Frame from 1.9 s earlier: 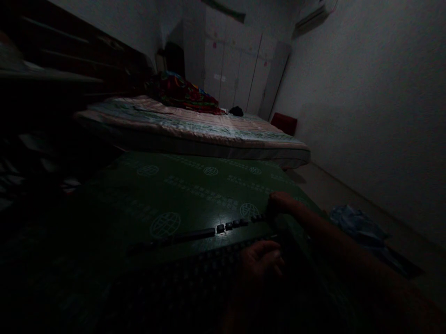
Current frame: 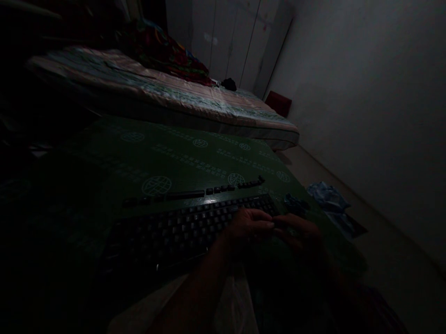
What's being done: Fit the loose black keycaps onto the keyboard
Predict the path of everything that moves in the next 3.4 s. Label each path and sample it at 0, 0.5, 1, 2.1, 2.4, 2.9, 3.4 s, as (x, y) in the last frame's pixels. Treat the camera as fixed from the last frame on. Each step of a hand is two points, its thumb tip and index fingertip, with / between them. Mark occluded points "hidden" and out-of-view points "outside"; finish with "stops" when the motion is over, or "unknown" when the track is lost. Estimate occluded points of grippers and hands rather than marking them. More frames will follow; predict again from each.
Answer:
left hand: (273, 226)/(272, 223) (272, 219)/(272, 218) (262, 206)/(261, 206) (264, 208)/(262, 207) (265, 208)/(263, 208) stops
right hand: (275, 230)/(272, 225) (284, 227)/(280, 225) (278, 221)/(274, 218) (276, 220)/(273, 217) (277, 221)/(273, 216) stops

